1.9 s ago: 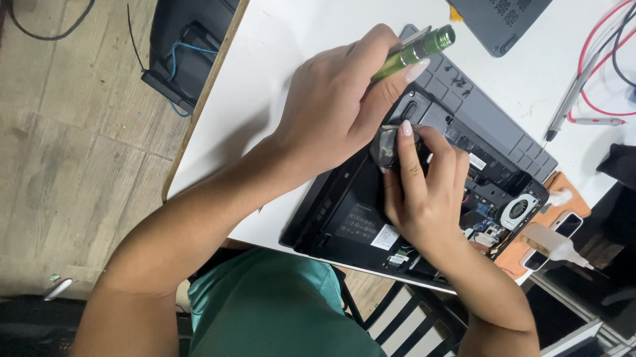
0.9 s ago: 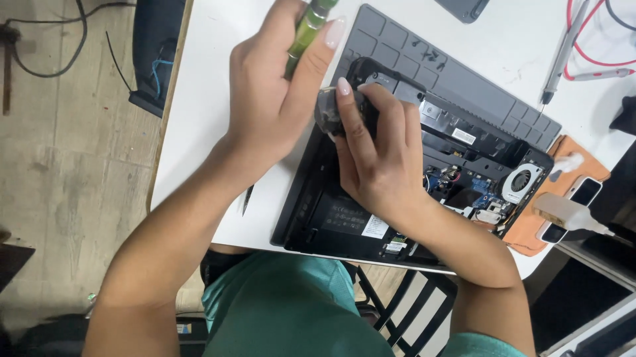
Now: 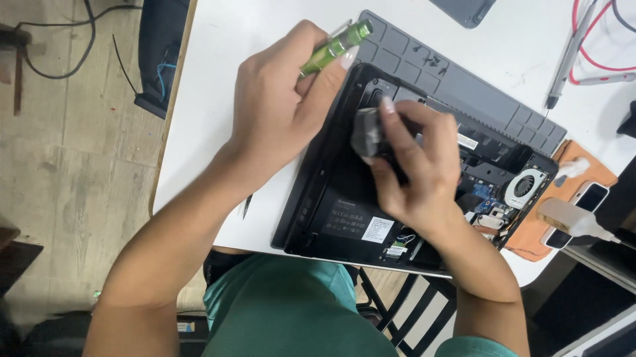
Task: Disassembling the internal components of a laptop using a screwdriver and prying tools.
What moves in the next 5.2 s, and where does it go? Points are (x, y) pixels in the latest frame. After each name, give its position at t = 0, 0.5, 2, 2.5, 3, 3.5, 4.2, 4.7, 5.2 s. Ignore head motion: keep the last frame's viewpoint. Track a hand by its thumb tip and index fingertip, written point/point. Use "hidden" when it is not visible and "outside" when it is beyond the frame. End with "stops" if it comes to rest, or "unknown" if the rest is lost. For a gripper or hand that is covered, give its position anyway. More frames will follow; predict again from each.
green precision screwdriver: (328, 53) (323, 54) (320, 48) (396, 123) (406, 132) (420, 145) (448, 147) (438, 158) (424, 149)
dark curved magnet piece: (374, 133) (350, 129) (502, 49) (537, 5) (541, 16) (541, 26) stops
left hand: (345, 58)/(325, 72) (341, 59)/(323, 72) (339, 55)/(321, 66) (394, 145)/(421, 107) (404, 152)/(429, 120) (409, 156)/(432, 132) (430, 153)/(447, 135) (425, 162)/(443, 149) (416, 117)/(424, 112)
right hand: (377, 147)/(387, 106) (351, 144)/(359, 109) (502, 68)/(540, 6) (531, 17)/outside (556, 29)/(568, 4) (409, 154)/(437, 137) (434, 144)/(471, 160) (433, 158)/(469, 171) (448, 156)/(488, 174)

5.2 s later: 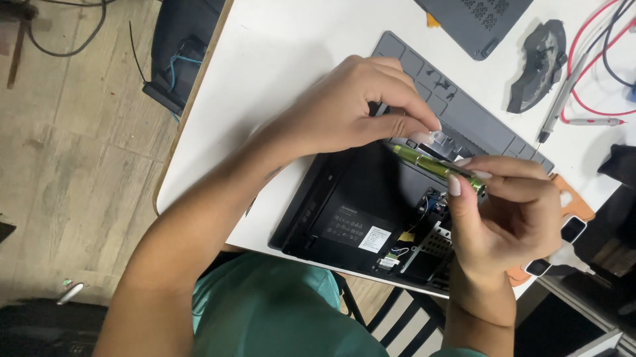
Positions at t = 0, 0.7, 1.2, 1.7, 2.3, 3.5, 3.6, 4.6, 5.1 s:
green precision screwdriver: (433, 166) (426, 158) (431, 159) (433, 156) (429, 152) (432, 158) stops
left hand: (432, 135)/(437, 131) (430, 137)/(436, 131) (416, 158)/(436, 150) (417, 160)/(431, 154) (415, 156)/(429, 146) (415, 161)/(422, 150) (413, 164)/(414, 150) (412, 166)/(431, 145) (421, 157)/(430, 136)
right hand: (456, 175)/(491, 195) (436, 160)/(476, 182) (446, 170)/(450, 146) (446, 169)/(475, 157) (440, 169)/(459, 145) (428, 183)/(464, 155) (434, 182)/(461, 156) (441, 174)/(450, 152) (434, 170)/(460, 161)

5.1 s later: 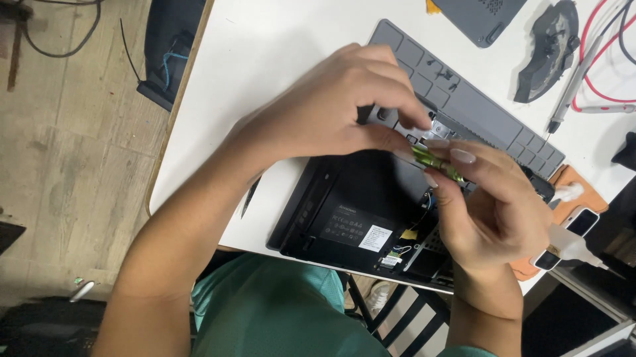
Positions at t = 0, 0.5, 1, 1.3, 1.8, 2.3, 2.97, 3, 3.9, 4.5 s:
left hand: (419, 156)/(428, 133) (407, 62)/(408, 69) (406, 60)/(406, 67) (402, 58)/(404, 66) (402, 58)/(405, 65) (404, 58)/(403, 63) (403, 60)/(405, 65) (403, 60)/(405, 65) (402, 60)/(405, 66) (405, 65)/(405, 70)
right hand: (434, 169)/(461, 160) (420, 191)/(444, 159) (444, 175)/(478, 172) (445, 178)/(487, 170) (432, 184)/(466, 188) (424, 194)/(458, 170) (418, 181)/(464, 177) (420, 175)/(463, 179) (420, 175)/(442, 176) (432, 182)/(485, 169)

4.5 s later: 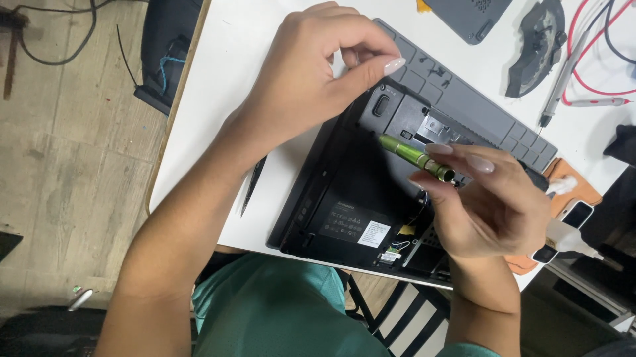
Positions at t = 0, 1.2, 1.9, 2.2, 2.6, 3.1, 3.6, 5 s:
left hand: (398, 60)/(398, 65) (400, 61)/(397, 67) (396, 164)/(406, 145) (397, 157)/(421, 154) (402, 179)/(438, 136) (415, 181)/(405, 139) (416, 179)/(420, 150) (422, 170)/(408, 136)
right hand: (427, 174)/(478, 158) (419, 165)/(451, 183) (431, 198)/(442, 179) (465, 225)/(445, 180) (478, 231)/(445, 179) (481, 227)/(452, 185) (483, 229)/(443, 179) (480, 225)/(445, 173)

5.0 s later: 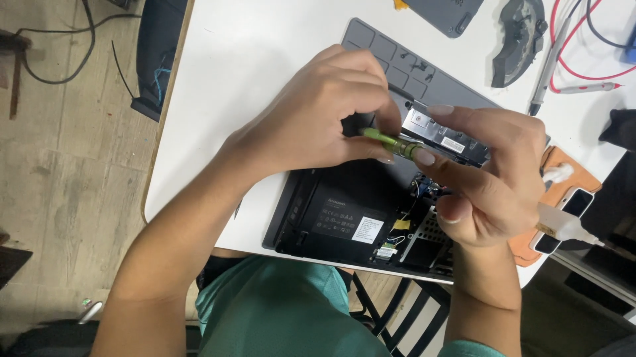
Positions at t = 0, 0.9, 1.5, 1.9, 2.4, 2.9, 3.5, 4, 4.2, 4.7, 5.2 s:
green precision screwdriver: (393, 145) (332, 17) (330, 22) (327, 18) (326, 24) (326, 23) (328, 25) (327, 23) (330, 26) (339, 31) (336, 30)
dark curved magnet piece: (520, 39) (520, 39) (514, 24) (526, 66) (346, 172) (295, 151) (306, 153) (352, 158) (401, 137) (327, 147) (310, 160)
left hand: (403, 162)/(388, 130) (354, 24)/(332, 20) (348, 23)/(328, 22) (339, 18)/(323, 22) (342, 21)/(325, 18) (341, 20)/(327, 11) (344, 21)/(325, 19) (342, 21)/(325, 15) (345, 24)/(329, 16) (342, 43)/(326, 38) (339, 40)/(324, 35)
right hand: (453, 210)/(423, 163) (520, 57)/(592, 27) (508, 27)/(549, 2) (587, 43)/(556, 20) (401, 159)/(418, 106) (340, 152)/(345, 107) (333, 157)/(339, 117) (450, 126)/(450, 76) (485, 115)/(472, 55) (362, 149)/(370, 98) (341, 162)/(347, 122)

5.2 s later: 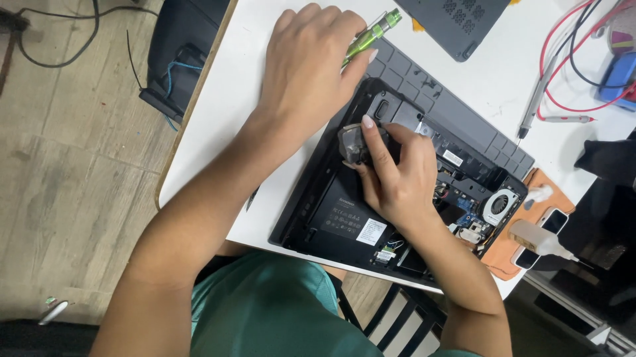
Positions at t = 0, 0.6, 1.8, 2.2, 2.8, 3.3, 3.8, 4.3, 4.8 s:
green precision screwdriver: (368, 39) (365, 41) (339, 19) (347, 17) (381, 52) (425, 111) (415, 138) (415, 149) (434, 153)
dark curved magnet piece: (360, 145) (360, 135) (358, 101) (386, 106) (543, 62) (527, 63) (527, 64) (523, 75) (523, 75)
left hand: (369, 48)/(356, 42) (366, 48)/(354, 43) (351, 24)/(335, 17) (353, 27)/(332, 34) (385, 63)/(377, 65) (425, 133)/(436, 99) (418, 158)/(429, 136) (423, 171)/(415, 145) (433, 133)/(416, 104)
right hand: (359, 160)/(370, 122) (354, 150)/(374, 112) (350, 116)/(374, 73) (381, 119)/(407, 76) (535, 63)/(566, 48) (515, 67)/(548, 51) (512, 66)/(551, 47) (489, 162)/(489, 117) (442, 160)/(468, 150)

